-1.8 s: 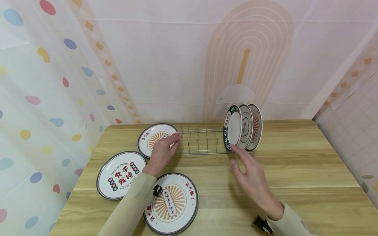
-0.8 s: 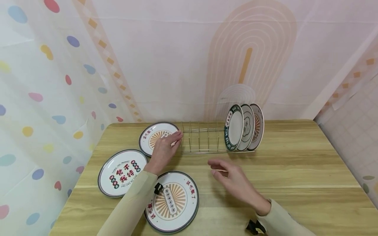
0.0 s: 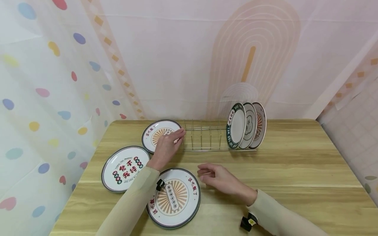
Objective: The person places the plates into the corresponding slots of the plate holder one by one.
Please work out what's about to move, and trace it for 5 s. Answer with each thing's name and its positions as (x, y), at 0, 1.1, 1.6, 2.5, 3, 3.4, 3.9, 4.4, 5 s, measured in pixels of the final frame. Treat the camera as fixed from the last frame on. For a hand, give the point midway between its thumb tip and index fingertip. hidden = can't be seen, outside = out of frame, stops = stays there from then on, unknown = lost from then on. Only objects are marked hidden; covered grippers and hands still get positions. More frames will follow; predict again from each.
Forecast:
white plate with orange sunburst: (173, 198) (174, 197) (181, 194) (192, 191) (197, 187) (201, 184) (204, 178) (206, 170) (212, 159)
right hand: (190, 171) (184, 180) (191, 179) (202, 178) (206, 172) (209, 170) (212, 167) (216, 162) (223, 155)

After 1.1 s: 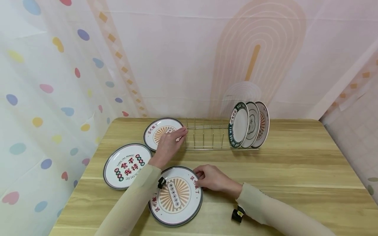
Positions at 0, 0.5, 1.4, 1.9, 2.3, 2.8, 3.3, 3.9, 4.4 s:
white plate with orange sunburst: (175, 195) (183, 192) (194, 189) (199, 185) (203, 182) (206, 177) (209, 168) (215, 158) hidden
right hand: (185, 178) (192, 177) (203, 177) (208, 171) (211, 169) (214, 166) (218, 161) (225, 154) unknown

